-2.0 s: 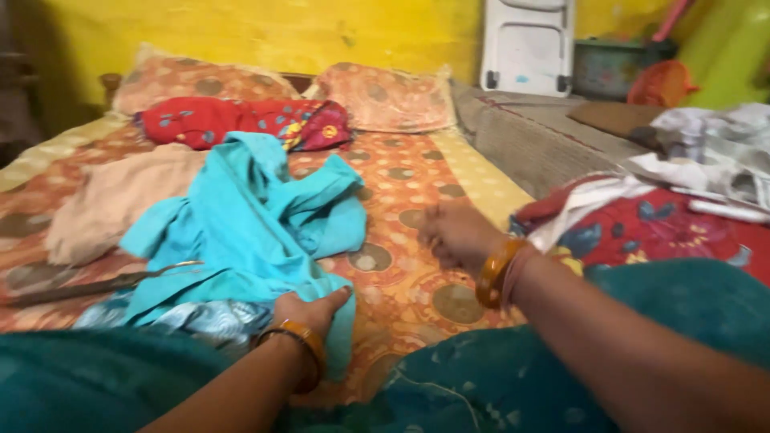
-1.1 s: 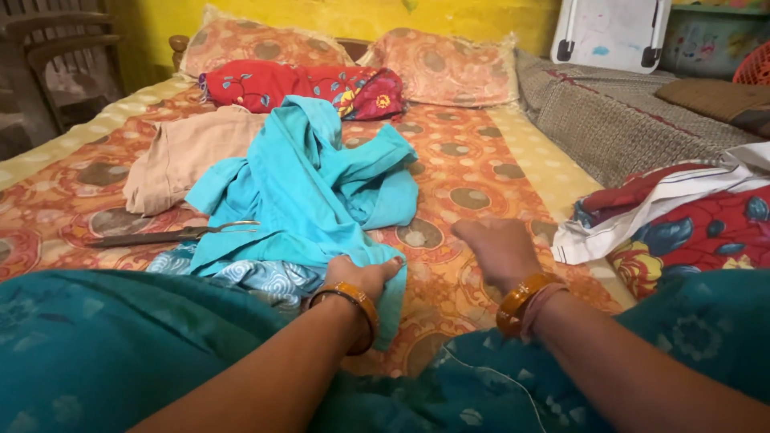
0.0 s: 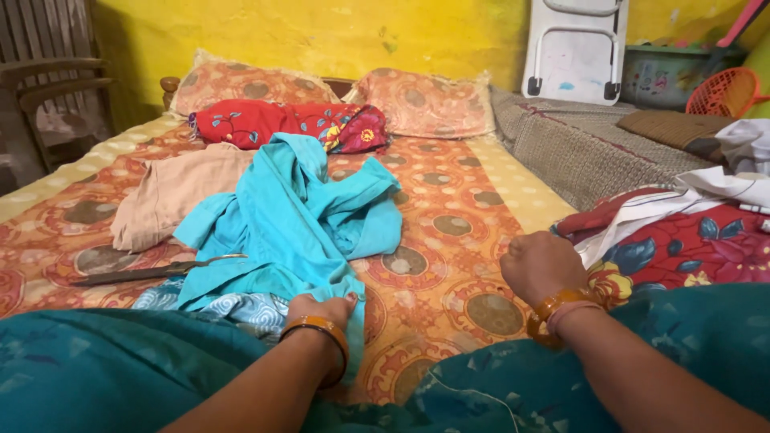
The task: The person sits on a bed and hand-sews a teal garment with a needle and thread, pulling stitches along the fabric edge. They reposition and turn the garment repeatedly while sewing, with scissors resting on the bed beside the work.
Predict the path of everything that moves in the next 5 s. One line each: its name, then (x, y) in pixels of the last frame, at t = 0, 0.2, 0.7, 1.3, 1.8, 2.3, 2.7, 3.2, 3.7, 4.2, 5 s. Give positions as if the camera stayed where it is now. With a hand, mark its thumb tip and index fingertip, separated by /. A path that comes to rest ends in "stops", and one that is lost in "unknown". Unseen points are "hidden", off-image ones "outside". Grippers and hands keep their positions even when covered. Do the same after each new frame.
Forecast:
teal shirt: (286, 229) (291, 225) (301, 223) (299, 226) (299, 226) (301, 225) (301, 226) (302, 223) (301, 225) (302, 226) (296, 223)
left hand: (354, 291)/(314, 304) (359, 280)/(324, 301) (383, 287)/(345, 294) (387, 290)/(373, 295) (388, 290)/(371, 297) (398, 291)/(382, 294) (399, 287)/(394, 291) (396, 280)/(388, 285) (388, 285)/(387, 299) (390, 283)/(394, 289) (388, 285)/(382, 302)
right hand: (507, 253)/(511, 258) (485, 253)/(521, 256) (429, 276)/(420, 279) (403, 285)/(404, 289) (402, 290)/(403, 295) (399, 289)/(407, 294) (395, 282)/(408, 288) (412, 268)/(414, 287) (406, 283)/(399, 296) (405, 284)/(395, 293) (462, 263)/(454, 262)

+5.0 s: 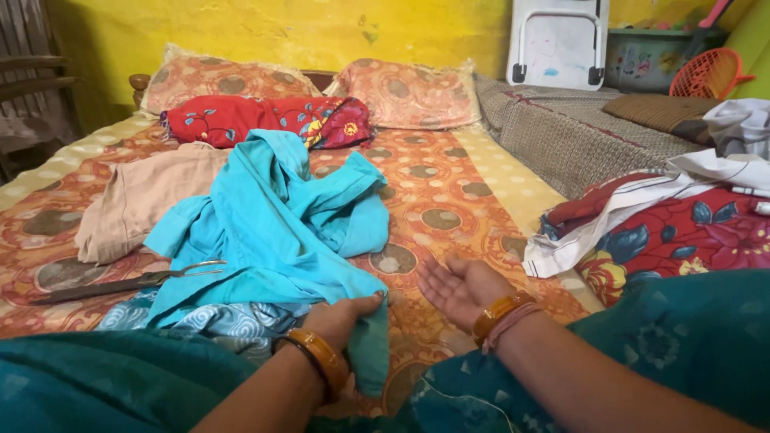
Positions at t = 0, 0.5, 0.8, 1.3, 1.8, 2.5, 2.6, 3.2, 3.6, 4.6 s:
left hand: (375, 292)/(370, 309) (378, 287)/(391, 289) (373, 291)/(386, 293) (374, 295)/(382, 293) (370, 305)/(372, 306) (350, 306)/(362, 309) (350, 301)/(368, 302) (358, 287)/(349, 299) (361, 286)/(358, 287) (358, 283)/(355, 282)
right hand: (452, 262)/(443, 262) (397, 291)/(392, 293) (396, 298)/(391, 302) (424, 277)/(429, 285) (450, 253)/(469, 258) (471, 237)/(461, 240) (475, 236)/(466, 239) (539, 210)/(525, 206) (399, 280)/(385, 293) (423, 286)/(435, 301)

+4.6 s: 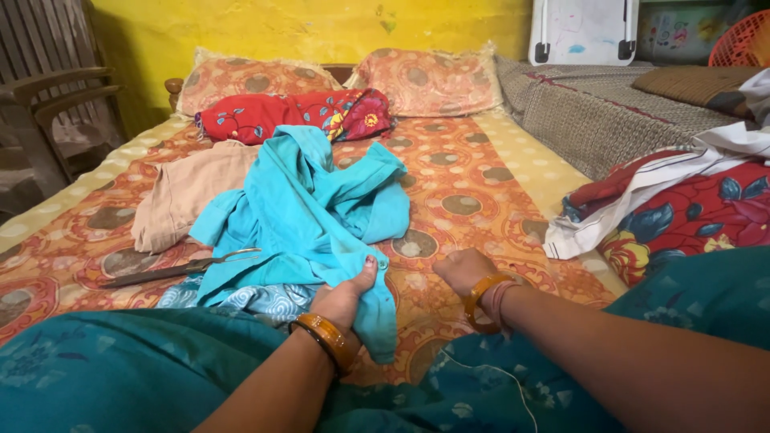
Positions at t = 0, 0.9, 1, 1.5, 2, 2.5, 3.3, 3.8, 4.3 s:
left hand: (373, 259)/(372, 260) (369, 252)/(377, 259) (369, 254)/(376, 260) (361, 251)/(340, 277) (371, 254)/(345, 266) (366, 256)/(329, 285) (352, 238)/(331, 283) (356, 238)/(344, 283) (363, 300)/(357, 256)
right hand: (437, 265)/(449, 279) (435, 283)/(448, 290) (434, 284)/(446, 290) (445, 277)/(458, 286) (481, 269)/(493, 278) (556, 227)/(553, 228) (445, 265)/(439, 257) (448, 294)/(453, 286) (473, 268)/(473, 270)

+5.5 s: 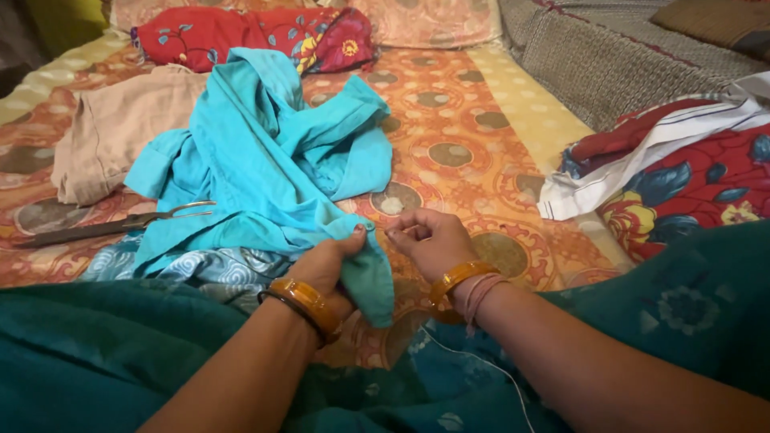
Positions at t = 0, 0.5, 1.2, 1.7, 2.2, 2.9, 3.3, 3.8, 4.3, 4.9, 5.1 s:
sewing needle with thread: (383, 229) (382, 230) (380, 226) (379, 227) (378, 226) (375, 223) (376, 216) (374, 217) (370, 219) (373, 220) (371, 226)
left hand: (363, 229)/(373, 236) (367, 230)/(379, 233) (367, 224)/(380, 230) (369, 229)/(381, 233) (372, 225)/(385, 228) (364, 230)/(383, 228) (364, 223)/(385, 221) (365, 220)/(385, 218) (361, 224)/(380, 221) (364, 227)/(385, 224) (362, 227)/(382, 228)
right hand: (391, 233)/(392, 231) (388, 236)/(385, 229) (388, 231)/(385, 227) (387, 230)/(388, 226) (389, 222)/(391, 220) (385, 224)/(385, 222) (389, 218)/(391, 213) (386, 222)/(388, 218) (376, 224)/(379, 220) (382, 222)/(382, 218) (377, 230)/(380, 227)

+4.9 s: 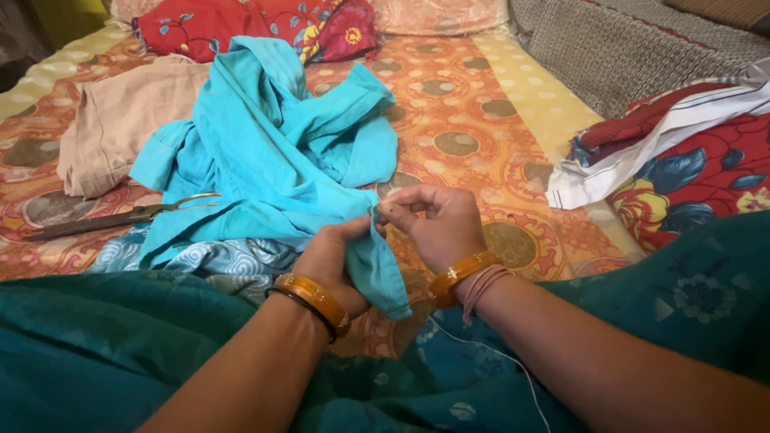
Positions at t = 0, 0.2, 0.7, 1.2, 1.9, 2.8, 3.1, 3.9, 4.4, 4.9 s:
left hand: (367, 216)/(389, 213) (365, 216)/(386, 217) (364, 206)/(355, 223) (367, 207)/(382, 214) (370, 214)/(397, 217) (367, 218)/(393, 217) (371, 216)/(406, 219) (367, 212)/(387, 217) (360, 207)/(384, 220) (364, 209)/(391, 218)
right hand: (386, 211)/(385, 206) (381, 219)/(383, 216) (397, 215)/(402, 219) (395, 227)/(391, 222) (391, 232)/(381, 218) (390, 248)/(375, 224) (395, 247)/(374, 227) (390, 225)/(388, 222) (393, 240)/(386, 227) (388, 236)/(381, 229)

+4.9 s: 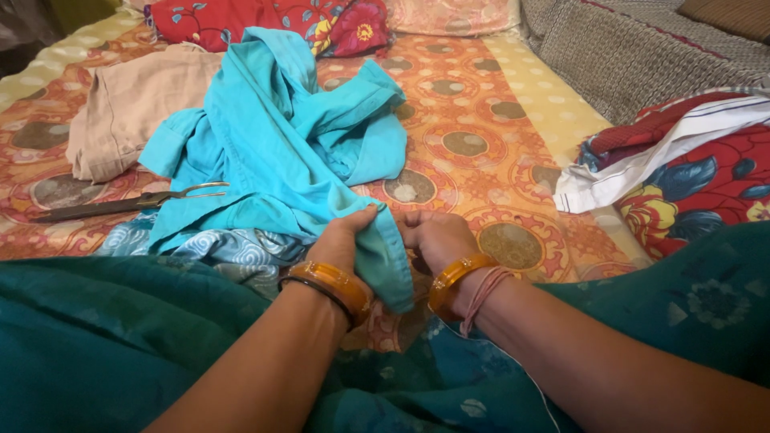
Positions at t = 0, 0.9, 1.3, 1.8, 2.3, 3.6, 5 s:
teal shirt: (280, 143) (243, 115) (331, 133) hidden hidden (255, 112) (270, 104)
left hand: (374, 204)/(400, 214) (353, 87)/(375, 97) (335, 90)/(349, 100) unknown
right hand: (396, 232)/(390, 225) (380, 115)/(381, 111) (356, 106)/(354, 105) (357, 113)/(347, 109) (353, 108)/(347, 102) (359, 102)/(358, 109) (364, 103)/(358, 106)

